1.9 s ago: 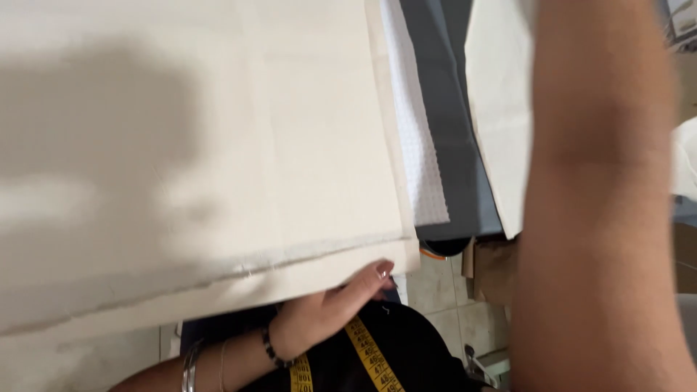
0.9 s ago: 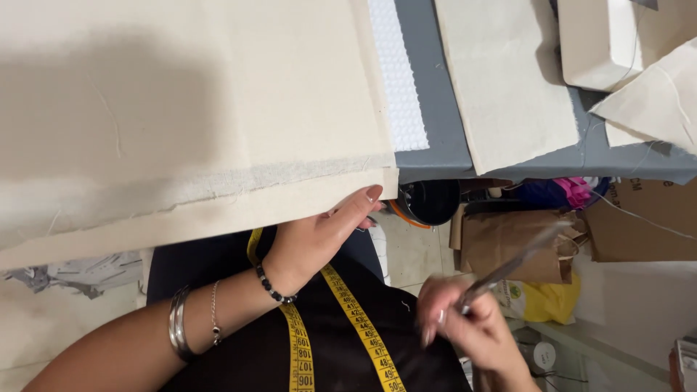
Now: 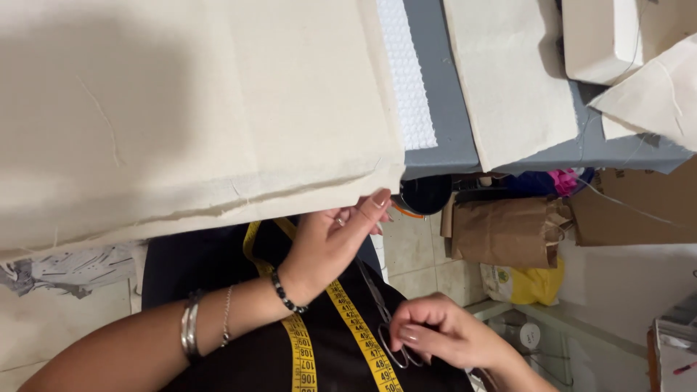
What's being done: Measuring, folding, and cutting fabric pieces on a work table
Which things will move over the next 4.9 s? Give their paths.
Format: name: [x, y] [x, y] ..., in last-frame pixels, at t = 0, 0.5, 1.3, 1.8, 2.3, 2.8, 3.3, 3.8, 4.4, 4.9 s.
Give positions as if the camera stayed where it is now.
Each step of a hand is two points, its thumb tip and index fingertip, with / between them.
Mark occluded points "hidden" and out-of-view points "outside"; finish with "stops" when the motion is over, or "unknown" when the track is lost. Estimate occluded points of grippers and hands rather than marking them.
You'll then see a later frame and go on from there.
large cream fabric piece: [194, 109] [206, 109] [190, 115] [194, 118] [196, 119] [198, 110] [193, 90] [202, 94] [211, 91] [213, 89]
metal scissors: [384, 314] [405, 298] [454, 258] [419, 270] [409, 263] [403, 267] [399, 266] stops
left hand: [386, 208]/[396, 226] [389, 199]/[383, 226] [389, 193]/[368, 238] [397, 194]/[397, 217] [390, 199]/[397, 195] [391, 199]/[385, 221] [395, 202]/[398, 207] [399, 201]/[404, 201] [399, 206]/[394, 225] [398, 205]/[382, 237]
right hand: [402, 335]/[397, 346] [427, 363]/[417, 319] [451, 323]/[449, 321] [417, 309]/[421, 315] [402, 304]/[411, 312] [398, 306]/[402, 316] [392, 307]/[395, 318] [392, 311]/[395, 320] [396, 303]/[394, 313] [388, 306]/[389, 318]

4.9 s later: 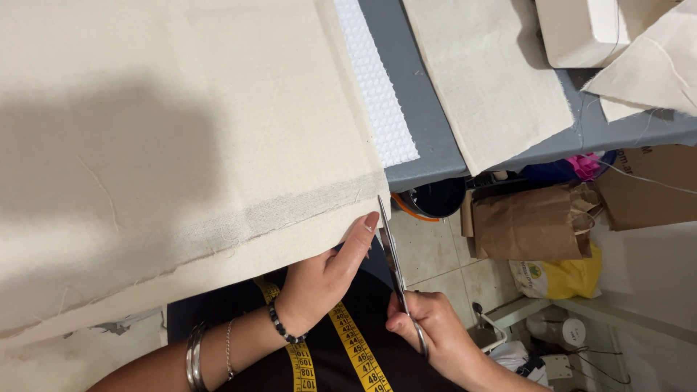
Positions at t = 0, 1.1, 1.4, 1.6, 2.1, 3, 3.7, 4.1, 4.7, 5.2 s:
large cream fabric piece: [185, 137] [189, 142] [188, 140] [189, 140] [191, 145] [189, 146] [189, 156] [186, 156] stops
left hand: [377, 221]/[368, 254] [375, 231]/[375, 205] [373, 233]/[372, 202] [373, 232]/[371, 202] [373, 241]/[375, 228] [370, 241]/[369, 219] [370, 265]/[362, 231] [368, 262]/[359, 230] [363, 261]/[357, 228] [363, 273]/[359, 255]

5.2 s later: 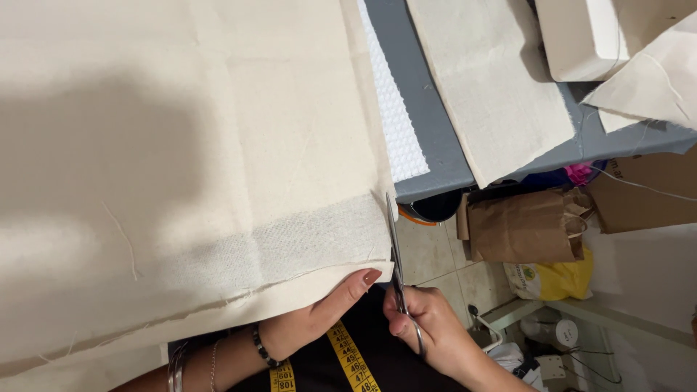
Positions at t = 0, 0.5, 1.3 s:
large cream fabric piece: [191, 166] [189, 166] [151, 147]
left hand: [374, 283]/[369, 264] [374, 280]/[364, 253] outside/[350, 358]

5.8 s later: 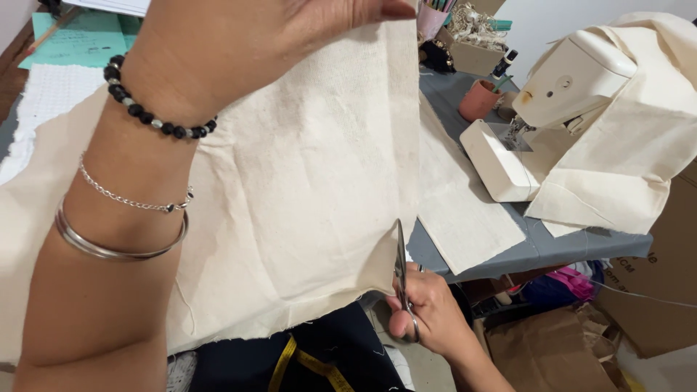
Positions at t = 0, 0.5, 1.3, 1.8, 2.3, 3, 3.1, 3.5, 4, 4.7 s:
large cream fabric piece: hidden hidden [221, 211] [218, 214] [218, 214] [218, 213] [216, 214] [216, 216] [210, 221] [205, 224]
metal scissors: [402, 281] [404, 277] [403, 273] [404, 262] [402, 259] [405, 241] [404, 243] [404, 243] [406, 224] [407, 225]
right hand: [402, 325]/[403, 312] [400, 319]/[402, 312] [400, 318]/[405, 308] [396, 305]/[401, 299] [393, 305]/[397, 300] [394, 292]/[401, 285] [393, 291]/[400, 285] [389, 291]/[399, 288] [394, 277]/[400, 270] [391, 273]/[400, 272]

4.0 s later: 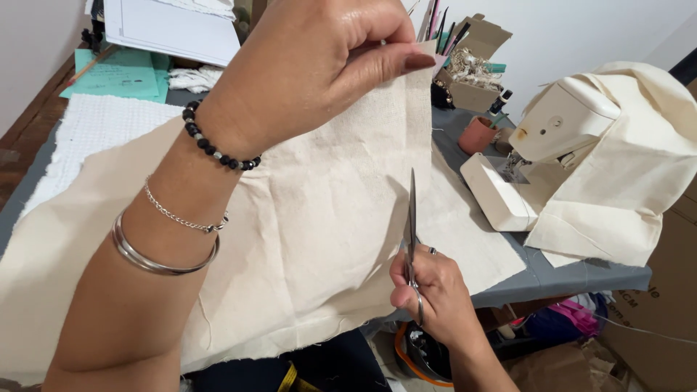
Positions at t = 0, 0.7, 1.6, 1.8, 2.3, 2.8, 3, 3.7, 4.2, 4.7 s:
large cream fabric piece: [240, 234] [234, 238] [232, 239] [229, 238] [230, 246] stops
metal scissors: [412, 246] [412, 247] [414, 229] [416, 229] [417, 209] [412, 211] [415, 202] [416, 196] [421, 181] [421, 181]
left hand: [432, 57]/[384, 74] [429, 50]/[380, 72] [436, 53]/[382, 72] [436, 54]/[380, 71] [437, 64]/[401, 82] [432, 61]/[399, 82] [433, 68]/[376, 87] [403, 71]/[373, 99] [405, 90]/[393, 104] [405, 82]/[406, 95]
right hand: [401, 295]/[405, 292] [397, 292]/[405, 293] [396, 275]/[404, 281] [400, 275]/[407, 278] [401, 254]/[403, 258] [396, 255]/[402, 265] [399, 244]/[402, 253] [399, 234]/[407, 255] [408, 225]/[411, 239] [404, 222]/[408, 242]

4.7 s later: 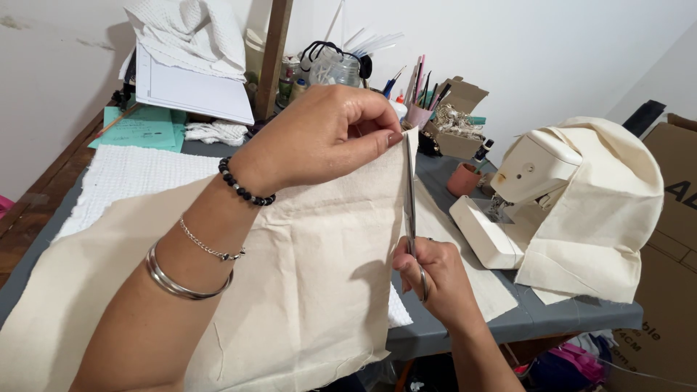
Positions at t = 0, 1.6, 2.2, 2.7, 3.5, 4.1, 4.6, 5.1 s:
large cream fabric piece: [245, 278] hidden hidden [140, 358] [234, 298] [235, 298] [221, 220] [261, 216]
metal scissors: [411, 218] [386, 212] [396, 216] [406, 219] stops
right hand: [397, 255]/[402, 275] [395, 229]/[405, 227] [396, 239]/[373, 221] [350, 222]/[385, 229] [345, 240]/[335, 224] [349, 245]/[336, 218] [339, 200]/[348, 177] [342, 200]/[346, 194]

